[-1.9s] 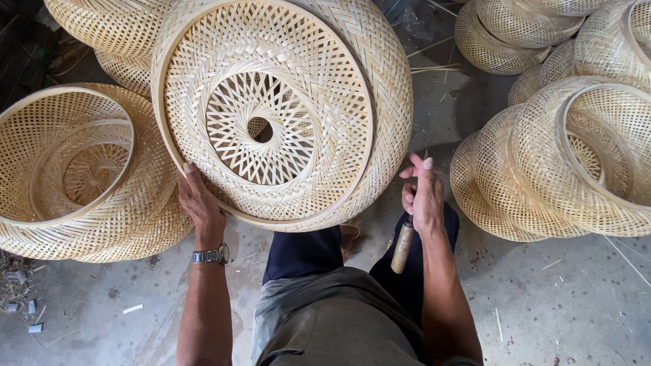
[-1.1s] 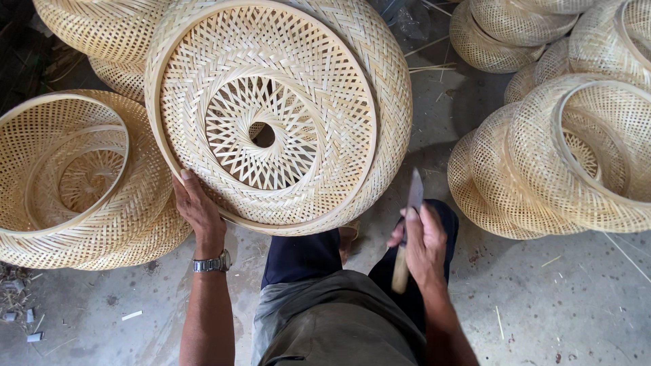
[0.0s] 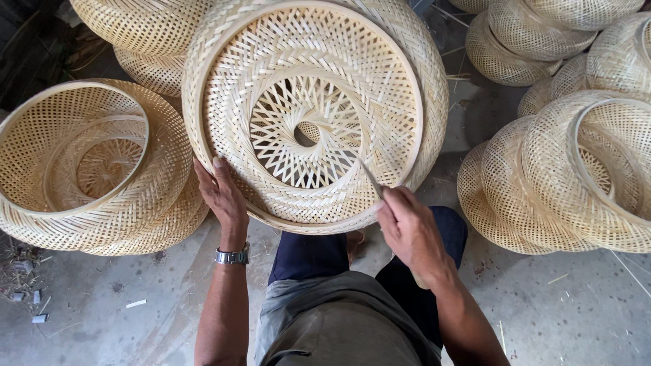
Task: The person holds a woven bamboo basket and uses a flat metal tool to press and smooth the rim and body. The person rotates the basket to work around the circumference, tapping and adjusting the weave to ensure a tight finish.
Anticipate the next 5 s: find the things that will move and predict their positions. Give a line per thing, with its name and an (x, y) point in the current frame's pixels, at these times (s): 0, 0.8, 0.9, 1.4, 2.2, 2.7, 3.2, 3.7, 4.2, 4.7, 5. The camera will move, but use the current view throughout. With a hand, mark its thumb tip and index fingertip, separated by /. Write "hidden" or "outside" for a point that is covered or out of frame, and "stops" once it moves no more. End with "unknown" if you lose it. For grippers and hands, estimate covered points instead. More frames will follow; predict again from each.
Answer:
round woven bamboo basket: (315, 110) (317, 107) (317, 106) (314, 108) (323, 96) (312, 102) (304, 106) (308, 114) (319, 118) stops
flat knife with wooden handle: (378, 189) (405, 230) (401, 231) (400, 233) (499, 138) (491, 131) (487, 126) (491, 142) (375, 139) (373, 143) (370, 146)
left hand: (217, 159)/(201, 151) (222, 172)/(193, 169) (224, 178)/(193, 173) (163, 169)/(132, 144) (208, 190)/(224, 163) (221, 210)/(243, 187) (144, 103)/(110, 52) (279, 67)/outside (307, 76)/outside (306, 84)/outside (300, 83)/outside
right hand: (378, 206)/(381, 199) (397, 205)/(406, 196) (391, 208)/(408, 191) (392, 208)/(410, 190) (439, 131)/(476, 41) (411, 111)/outside (404, 108)/outside (412, 102)/outside (343, 131)/(342, 83) (335, 134)/(335, 83) (337, 136)/(335, 82)

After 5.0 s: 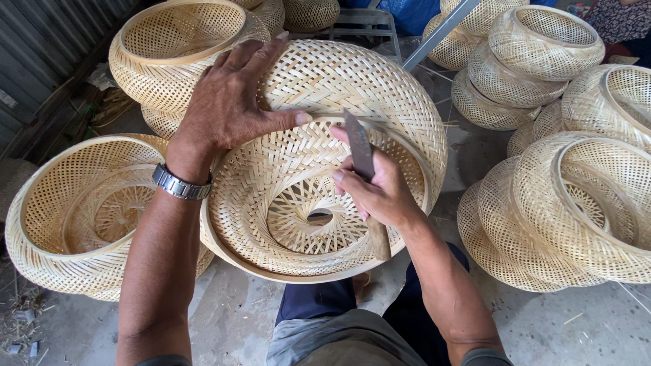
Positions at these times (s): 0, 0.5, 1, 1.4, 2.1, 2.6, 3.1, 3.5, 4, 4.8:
round woven bamboo basket: (320, 161) (309, 161) (309, 152) (329, 138) (313, 150) (301, 144) (294, 146) (293, 149) (293, 149) (295, 157)
flat knife with wooden handle: (367, 181) (446, 235) (409, 262) (474, 202) (453, 205) (429, 225) (429, 205) (426, 231) (394, 295) (392, 299)
left hand: (307, 132)/(281, 40) (273, 149)/(248, 46) (258, 141)/(223, 44) (231, 159)/(179, 103) (217, 177)/(176, 135) (199, 178)/(167, 143) (194, 192)/(174, 167) (202, 193)/(178, 170) (207, 187)/(180, 166) (199, 192)/(184, 170)
right hand: (339, 174)/(336, 131) (440, 206)/(445, 195) (410, 229)/(408, 226) (457, 175)/(469, 145) (447, 172)/(445, 158) (424, 202)/(421, 197) (415, 180)/(415, 168) (437, 188)/(424, 187) (380, 261)/(378, 261) (375, 272)/(374, 278)

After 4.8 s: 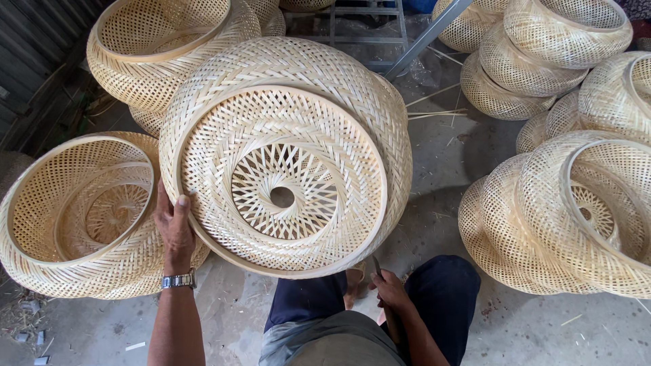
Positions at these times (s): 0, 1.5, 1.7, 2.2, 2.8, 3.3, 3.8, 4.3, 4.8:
round woven bamboo basket: (286, 157) (292, 165) (293, 167) (293, 168) (313, 157) (313, 156) (301, 161) (297, 162) (289, 159)
flat knife with wooden handle: (387, 300) (451, 209) (445, 211) (438, 237) (435, 220) (432, 220) (426, 232) (474, 204) (415, 182)
left hand: (183, 196)/(170, 171) (187, 207)/(167, 173) (185, 207)/(168, 173) (185, 214)/(164, 171) (229, 221)/(165, 169) (228, 217)/(167, 166) (210, 221)/(152, 164) (208, 214)/(149, 157) (206, 214)/(143, 162)
right hand: (371, 272)/(370, 277) (426, 192)/(441, 166) (417, 197)/(436, 166) (424, 220)/(431, 188) (449, 194)/(431, 194) (445, 194)/(428, 194) (442, 195)/(419, 202) (478, 182)/(462, 159) (381, 176)/(390, 115)

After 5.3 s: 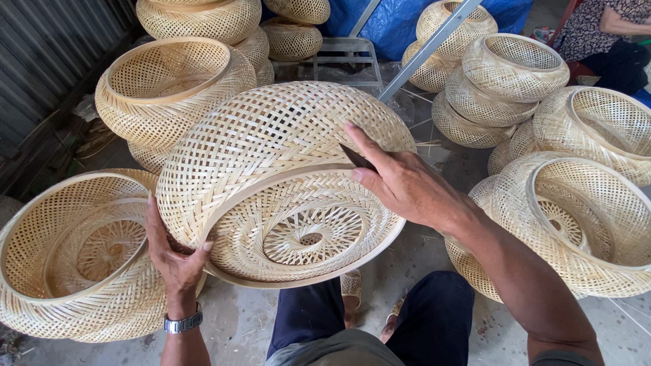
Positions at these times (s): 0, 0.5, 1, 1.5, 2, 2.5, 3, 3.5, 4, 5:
flat knife with wooden handle: (381, 175) (378, 174) (389, 165) (383, 170) (418, 178) (392, 177) (368, 175) (359, 172) (390, 171) (444, 207)
right hand: (356, 177)/(352, 119) (352, 173)/(336, 128) (361, 161)/(345, 121) (355, 179)/(333, 127) (354, 178)/(323, 134) (345, 175)/(317, 143) (342, 184)/(313, 137) (335, 180)/(310, 142) (335, 171)/(314, 145) (403, 166)/(398, 133)

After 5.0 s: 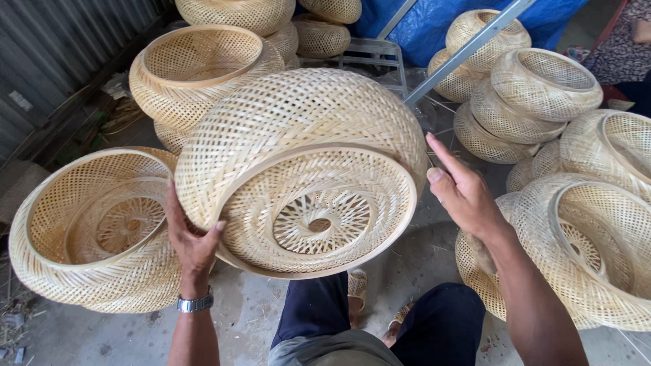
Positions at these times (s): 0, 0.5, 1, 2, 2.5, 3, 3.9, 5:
round woven bamboo basket: (301, 173) (312, 175) (313, 177) (326, 173) (322, 181) (317, 183) (299, 176) (318, 178)
flat knife with wooden handle: (468, 219) (426, 204) (458, 205) (471, 214) (466, 215) (458, 210) (401, 259) (444, 239)
left hand: (227, 222)/(170, 180) (245, 222)/(181, 181) (241, 227)/(179, 183) (249, 260)/(211, 220) (245, 265)/(187, 220) (288, 229)/(251, 104) (241, 195)/(204, 106) (237, 219)/(187, 152)
right hand: (431, 173)/(429, 140) (400, 186)/(401, 147) (420, 176)/(450, 132) (427, 211)/(460, 144) (418, 208)/(451, 141) (405, 207)/(440, 135) (395, 240)/(391, 214) (427, 220)/(433, 182)

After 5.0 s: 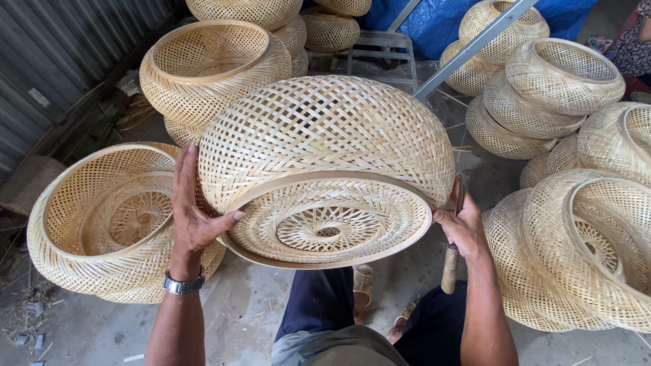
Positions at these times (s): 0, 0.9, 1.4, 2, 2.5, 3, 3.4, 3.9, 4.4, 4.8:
round woven bamboo basket: (324, 172) (322, 173) (332, 172) (331, 173) (329, 174) (327, 178) (328, 178) (321, 176) (307, 180) (301, 174)
flat knife with wooden handle: (454, 234) (472, 231) (414, 240) (416, 227) (406, 221) (448, 154) (397, 186) (443, 184) (430, 197) (415, 205)
left hand: (243, 214)/(194, 148) (270, 207)/(221, 110) (295, 207)/(246, 109) (301, 207)/(251, 109) (301, 207)/(249, 110) (277, 215)/(235, 118) (279, 213)/(234, 119) (251, 222)/(207, 121) (226, 227)/(182, 131) (217, 222)/(172, 129)
right hand: (436, 214)/(443, 176) (478, 185)/(482, 159) (358, 207)/(357, 137) (358, 188)/(361, 132) (357, 177)/(355, 128) (427, 137)/(429, 89) (373, 185)/(360, 124) (412, 176)/(412, 118) (403, 194)/(402, 140) (386, 206)/(381, 153)

